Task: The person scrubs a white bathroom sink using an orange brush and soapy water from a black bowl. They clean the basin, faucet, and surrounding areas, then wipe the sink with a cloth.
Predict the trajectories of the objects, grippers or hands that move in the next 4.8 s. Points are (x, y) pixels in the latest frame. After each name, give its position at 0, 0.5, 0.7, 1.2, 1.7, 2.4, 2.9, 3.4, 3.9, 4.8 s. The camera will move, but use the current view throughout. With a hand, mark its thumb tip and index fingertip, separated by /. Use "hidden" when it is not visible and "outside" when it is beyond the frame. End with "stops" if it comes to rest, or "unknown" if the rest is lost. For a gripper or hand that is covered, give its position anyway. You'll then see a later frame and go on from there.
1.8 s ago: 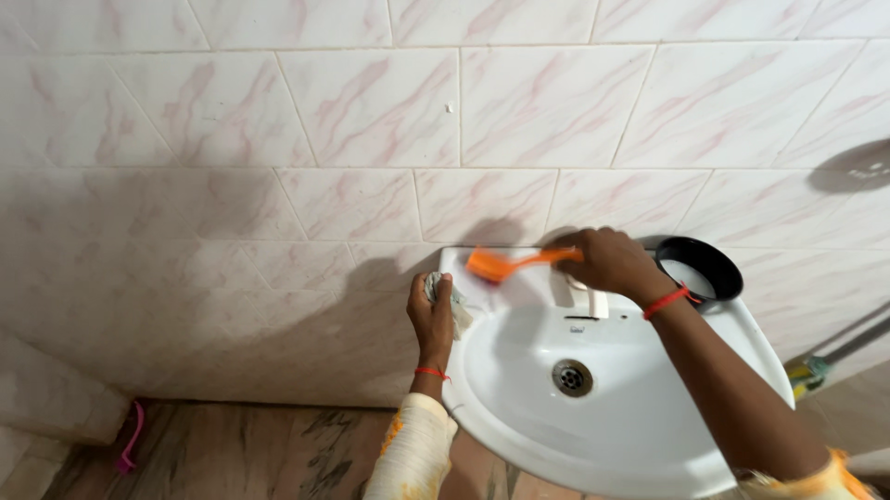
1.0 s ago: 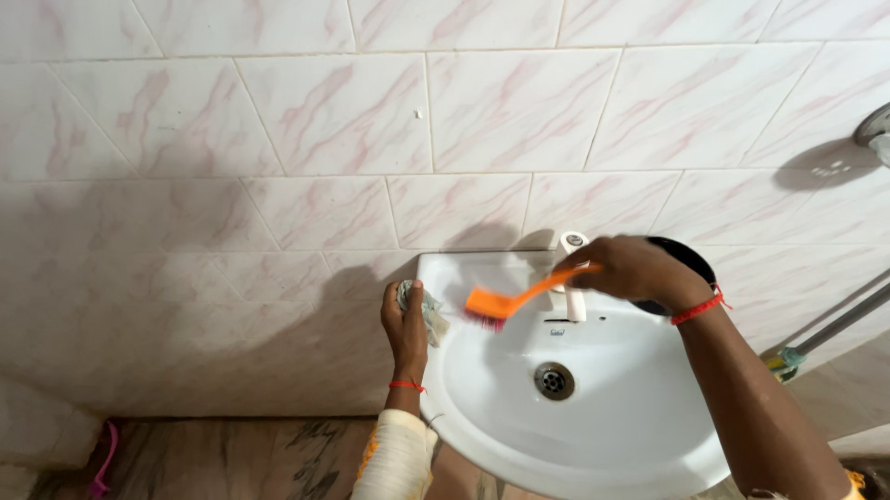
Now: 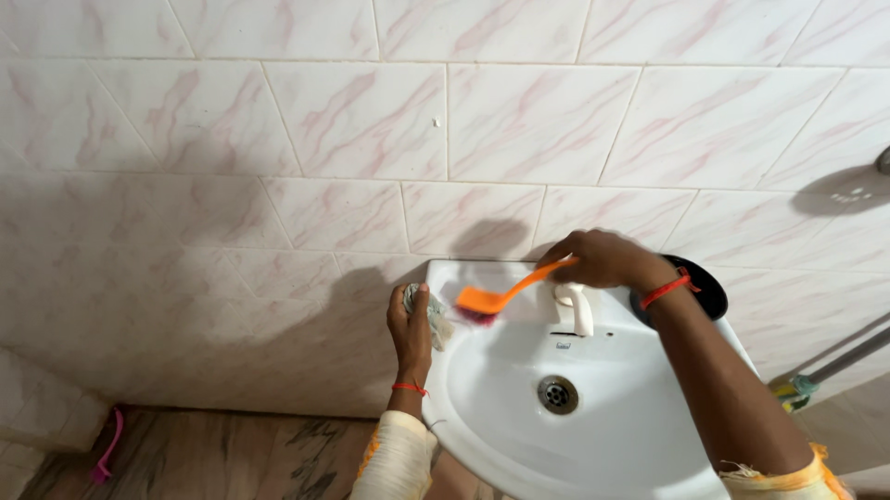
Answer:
orange scrub brush: (510, 293) (559, 323) (573, 290) (515, 325) (497, 277) (495, 286) (487, 287) (491, 286) (540, 286) (526, 296)
crumpled grey-green cloth: (430, 312) (428, 316) (429, 317) (433, 321) (429, 317) (438, 325) (442, 326) (446, 326) (433, 323) (427, 321)
left hand: (423, 289)/(424, 296) (419, 288)/(421, 294) (418, 287)/(420, 295) (424, 288)/(424, 296) (412, 287)/(424, 298) (425, 289)/(434, 305) (432, 289)/(438, 303) (434, 291)/(440, 303) (411, 292)/(424, 304) (401, 293)/(417, 298)
right hand: (554, 280)/(544, 267) (601, 305)/(586, 296) (624, 293)/(614, 277) (556, 331)/(537, 309) (527, 290)/(521, 270) (532, 304)/(527, 282) (529, 301)/(523, 281) (525, 299)/(520, 280) (566, 307)/(561, 293) (558, 321)/(554, 304)

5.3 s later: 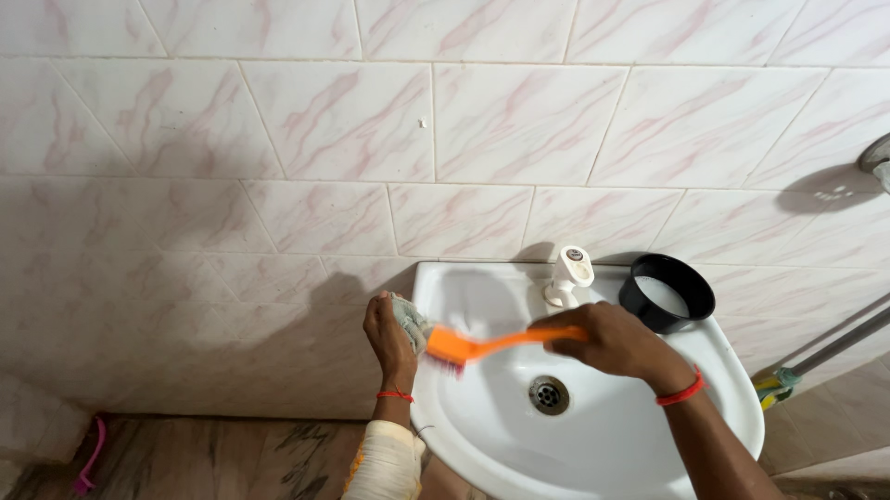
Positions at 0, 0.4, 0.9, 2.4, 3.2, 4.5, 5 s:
orange scrub brush: (499, 343) (503, 333) (510, 346) (503, 369) (493, 340) (497, 340) (514, 388)
left hand: (382, 294)/(399, 299) (385, 295)/(398, 303) (416, 297)/(402, 287) (393, 295)/(402, 306) (386, 296)/(396, 307) stops
right hand: (547, 350)/(531, 325) (548, 347)/(534, 328) (558, 352)/(551, 327) (550, 372)/(530, 348) (543, 340)/(525, 322) (552, 359)/(535, 339) (566, 387)/(541, 364)

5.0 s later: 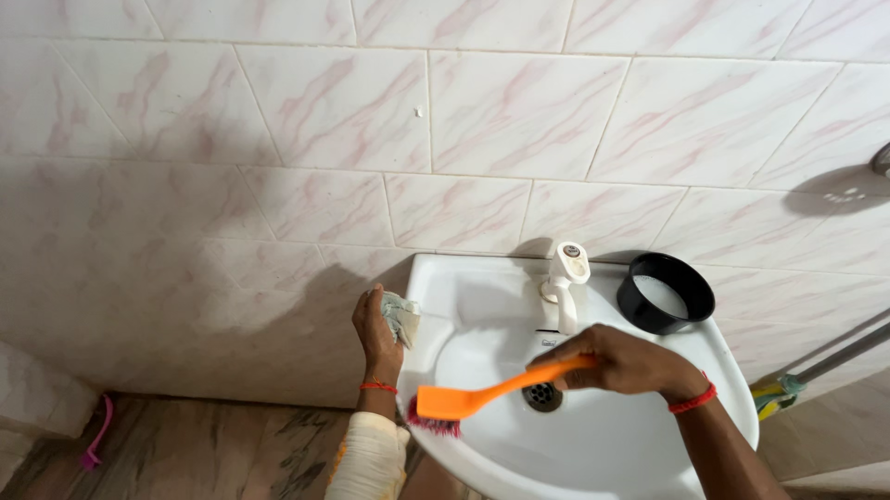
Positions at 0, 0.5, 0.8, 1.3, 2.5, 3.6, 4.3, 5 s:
orange scrub brush: (501, 389) (497, 338) (499, 347) (527, 410) (757, 282) (540, 403) (513, 407) (578, 381)
crumpled grey-green cloth: (399, 318) (400, 316) (402, 321) (404, 324) (440, 312) (446, 315) stops
left hand: (377, 291)/(383, 301) (380, 289)/(385, 302) (379, 292)/(385, 304) (384, 291)/(391, 305) (456, 308)/(443, 320) (464, 313)/(449, 322) (464, 309)/(450, 317) (466, 310)/(452, 316)
right hand: (553, 390)/(529, 365) (550, 364)/(534, 340) (558, 369)/(539, 347) (585, 413)/(565, 396) (826, 325)/(826, 307) (582, 414)/(574, 398) (574, 425)/(563, 408) (605, 401)/(621, 403)

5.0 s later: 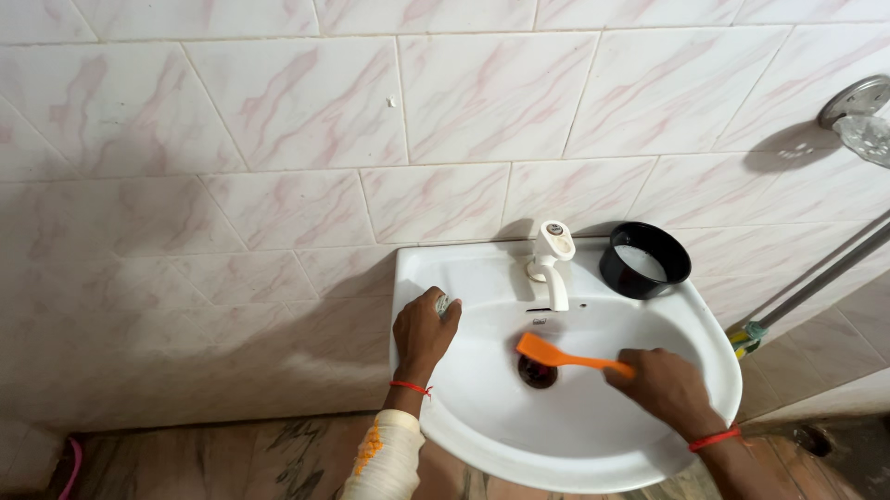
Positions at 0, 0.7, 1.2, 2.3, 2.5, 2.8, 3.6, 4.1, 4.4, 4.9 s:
orange scrub brush: (573, 360) (593, 349) (563, 363) (589, 349) (562, 356) (601, 352) (573, 359) (591, 368) (570, 376) (563, 377)
right hand: (602, 376)/(616, 375) (626, 364)/(639, 358) (601, 370)/(616, 363) (627, 356)/(645, 351) (599, 365)/(615, 356) (630, 356)/(655, 353) (605, 359)/(628, 358) (621, 363)/(650, 366) (598, 374)/(624, 375) (596, 376)/(617, 382)

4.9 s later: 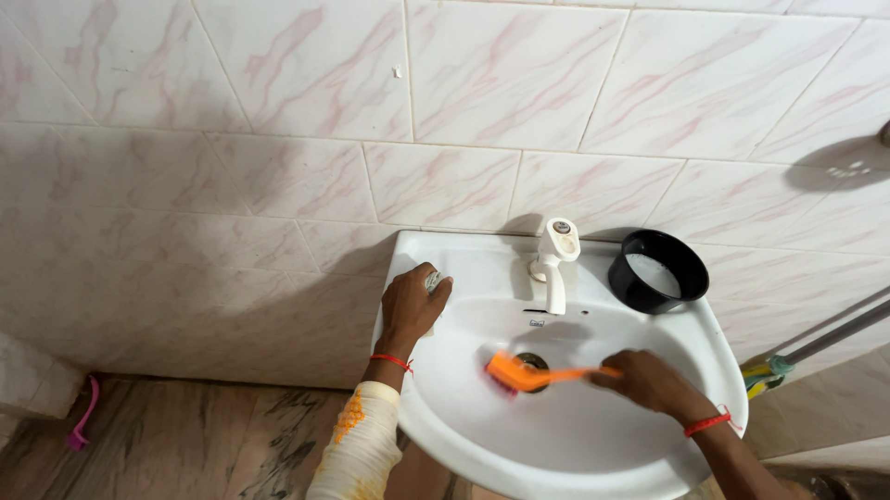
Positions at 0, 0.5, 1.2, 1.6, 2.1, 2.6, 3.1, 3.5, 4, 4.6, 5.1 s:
orange scrub brush: (551, 376) (561, 386) (555, 381) (554, 381) (574, 362) (576, 364) (592, 359) (547, 349) (553, 365) (567, 373) (551, 365)
right hand: (584, 380)/(607, 389) (618, 404)/(592, 368) (601, 378)/(588, 360) (597, 371)/(601, 363) (609, 372)/(621, 366) (608, 369)/(620, 358) (631, 362)/(642, 357) (584, 363)/(594, 355) (585, 378)/(594, 366) (607, 390)/(608, 370) (589, 373)/(597, 366)

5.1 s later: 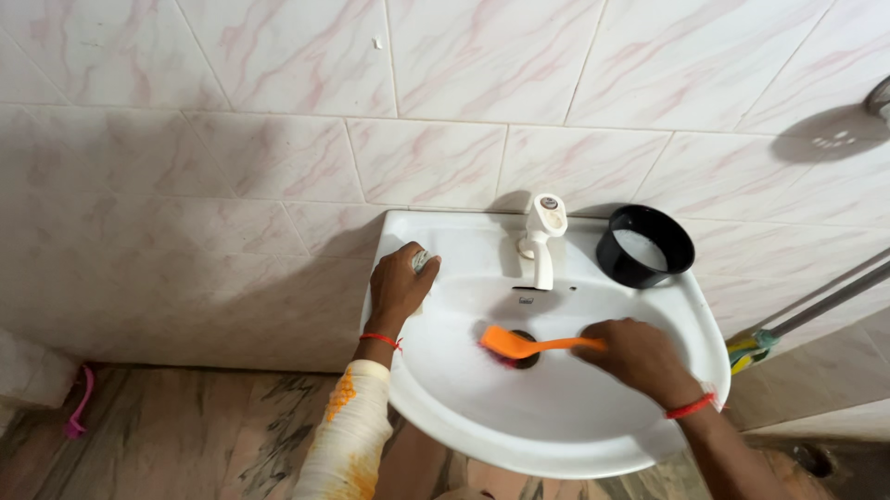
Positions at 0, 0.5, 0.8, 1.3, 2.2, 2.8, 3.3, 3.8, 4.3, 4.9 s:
orange scrub brush: (541, 346) (549, 349) (535, 339) (569, 359) (577, 347) (588, 372) (708, 259) (742, 237) (681, 367) (597, 375)
right hand: (578, 353)/(586, 347) (583, 357)/(592, 349) (579, 354)/(588, 346) (608, 356)/(620, 345) (609, 358)/(619, 346) (639, 372)/(642, 359) (749, 272)/(776, 270) (792, 258)/(805, 265) (733, 351)/(738, 354) (631, 339)/(653, 328)

